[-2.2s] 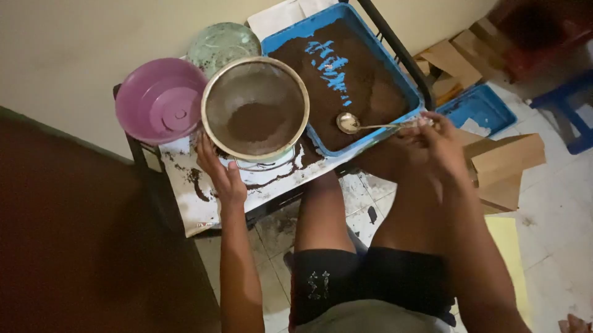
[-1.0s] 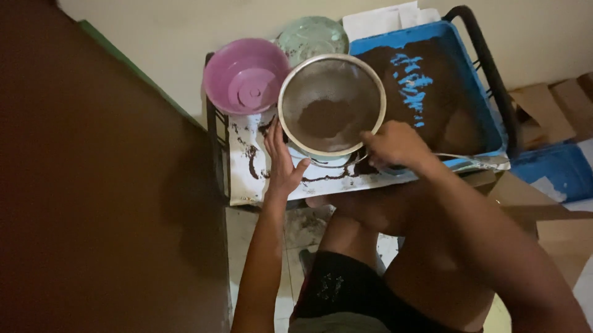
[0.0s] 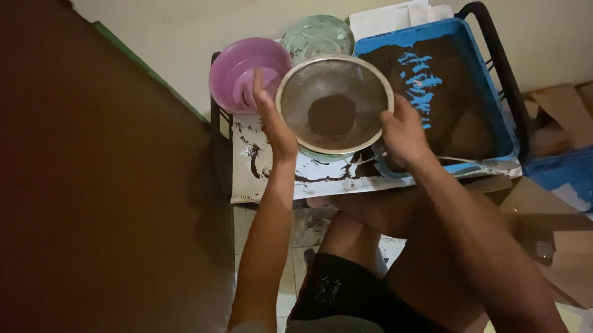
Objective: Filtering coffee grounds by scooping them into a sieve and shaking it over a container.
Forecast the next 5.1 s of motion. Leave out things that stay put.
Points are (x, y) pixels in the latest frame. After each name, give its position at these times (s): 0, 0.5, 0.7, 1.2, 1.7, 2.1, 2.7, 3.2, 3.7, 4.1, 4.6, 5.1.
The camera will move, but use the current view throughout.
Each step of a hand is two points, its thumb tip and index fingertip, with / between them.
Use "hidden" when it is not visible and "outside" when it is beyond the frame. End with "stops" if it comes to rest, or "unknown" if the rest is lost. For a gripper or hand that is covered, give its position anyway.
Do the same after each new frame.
round metal mesh sieve: (335, 105) (336, 106) (332, 108) (337, 102) (338, 100) (340, 94) (337, 104) (340, 94) stops
left hand: (265, 92)/(258, 66) (259, 94)/(252, 73) (257, 96)/(251, 70) (244, 105)/(243, 79) (246, 101)/(243, 78) (246, 99)/(242, 74) (248, 98)/(243, 75) (252, 97)/(247, 70) (255, 96)/(251, 70) (250, 96)/(247, 69) (253, 100)/(250, 76) (252, 100)/(253, 74)
right hand: (387, 112)/(381, 98) (386, 118)/(381, 97) (384, 116)/(381, 96) (388, 112)/(385, 92) (387, 113)/(383, 93) (390, 108)/(387, 84) (389, 115)/(383, 95) (390, 110)/(384, 86) (391, 108)/(389, 85) stops

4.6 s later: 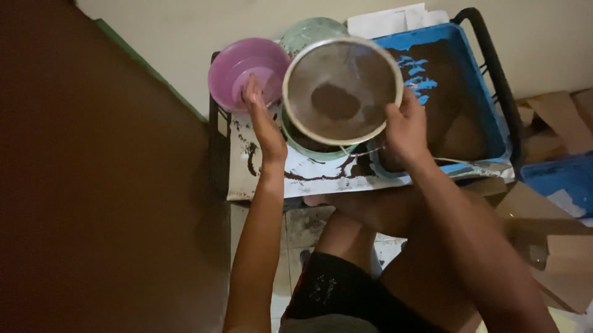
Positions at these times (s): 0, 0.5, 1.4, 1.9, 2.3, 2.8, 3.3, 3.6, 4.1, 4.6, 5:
round metal mesh sieve: (343, 91) (341, 89) (348, 84) (369, 64) (375, 58) (328, 94) (329, 97) (337, 86) (348, 74) (342, 86) (343, 82)
left hand: (253, 96)/(250, 73) (252, 96)/(253, 71) (237, 84)/(242, 58) (222, 92)/(237, 74) (225, 92)/(239, 72) (243, 92)/(245, 70) (247, 95)/(252, 70) (236, 97)/(242, 74) (301, 124)/(292, 122) (290, 122)/(284, 130) (263, 110)/(253, 98)
right hand: (391, 109)/(384, 87) (393, 103)/(388, 86) (398, 101)/(396, 83) (420, 93)/(409, 76) (423, 88)/(412, 79) (379, 103)/(374, 82) (379, 106)/(377, 85) (387, 102)/(386, 77) (392, 101)/(390, 88) stops

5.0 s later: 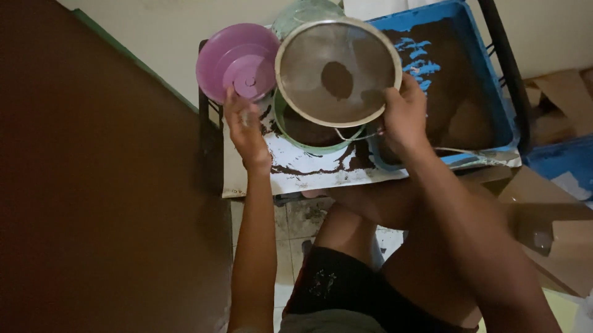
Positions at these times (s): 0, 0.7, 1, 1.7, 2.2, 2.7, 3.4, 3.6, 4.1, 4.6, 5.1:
round metal mesh sieve: (338, 72) (337, 74) (324, 88) (321, 91) (323, 88) (323, 89) (322, 90) (322, 89) (321, 93) (325, 92) (336, 78)
left hand: (254, 105)/(243, 93) (242, 90)/(239, 63) (243, 87)/(242, 58) (242, 84)/(253, 59) (246, 87)/(242, 62) (243, 88)/(238, 63) (241, 90)/(240, 62) (245, 89)/(240, 62) (243, 91)/(240, 66) (241, 87)/(237, 65) (279, 110)/(277, 120)
right hand: (388, 92)/(387, 74) (386, 94)/(387, 69) (379, 98)/(378, 74) (374, 100)/(371, 77) (377, 98)/(374, 75) (376, 99)/(377, 75) (376, 100)/(375, 74) (374, 101)/(377, 74) (374, 102)/(371, 78) (375, 103)/(372, 79) (386, 95)/(385, 75)

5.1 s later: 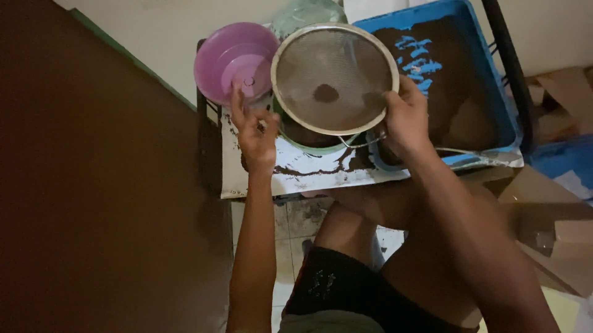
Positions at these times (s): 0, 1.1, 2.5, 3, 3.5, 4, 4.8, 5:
round metal mesh sieve: (335, 79) (327, 83) (319, 103) (322, 97) (320, 99) (322, 98) (329, 91) (321, 97)
left hand: (277, 112)/(275, 123) (242, 95)/(235, 75) (237, 95)/(232, 74) (235, 96)/(230, 73) (240, 99)/(235, 73) (237, 83)/(238, 64) (239, 95)/(237, 69) (239, 98)/(238, 71)
right hand: (385, 95)/(384, 75) (380, 99)/(381, 72) (368, 111)/(365, 89) (373, 105)/(370, 82) (372, 105)/(372, 77) (375, 109)/(374, 84) (385, 96)/(383, 78) (375, 105)/(377, 80)

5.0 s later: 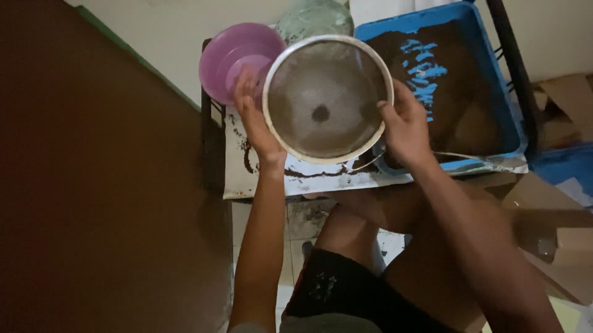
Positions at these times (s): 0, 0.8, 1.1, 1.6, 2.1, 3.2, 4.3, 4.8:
round metal mesh sieve: (328, 99) (330, 92) (349, 77) (352, 78) (373, 73) (386, 72) outside outside
left hand: (247, 99)/(245, 72) (252, 109)/(244, 73) (288, 121)/(286, 123) (317, 133)/(305, 137) (295, 126)/(291, 123) (278, 142)/(271, 129) (285, 145)/(279, 137) (281, 147)/(277, 138)
right hand: (383, 108)/(385, 82) (386, 105)/(395, 73) (401, 100)/(406, 74) (402, 101)/(410, 77) (427, 106)/(447, 66) (445, 109)/(462, 65) outside outside

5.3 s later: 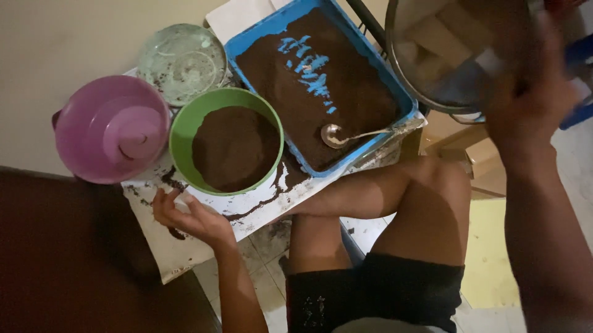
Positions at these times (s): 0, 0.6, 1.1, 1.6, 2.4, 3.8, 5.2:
round metal mesh sieve: (459, 44) (396, 52) (376, 58) (355, 53) (356, 64) (408, 18) (323, 42)
left hand: (184, 197)/(179, 190) (192, 195)/(183, 189) (204, 197)/(193, 201) (320, 115)/(315, 125) (315, 122)/(309, 113) (209, 130)/(170, 117) (200, 132)/(178, 118)
right hand: (521, 62)/(542, 17) (443, 91)/(469, 55) (420, 91)/(435, 69) (386, 102)/(391, 88) (392, 106)/(397, 85) (453, 31)/outside (417, 103)/(429, 104)

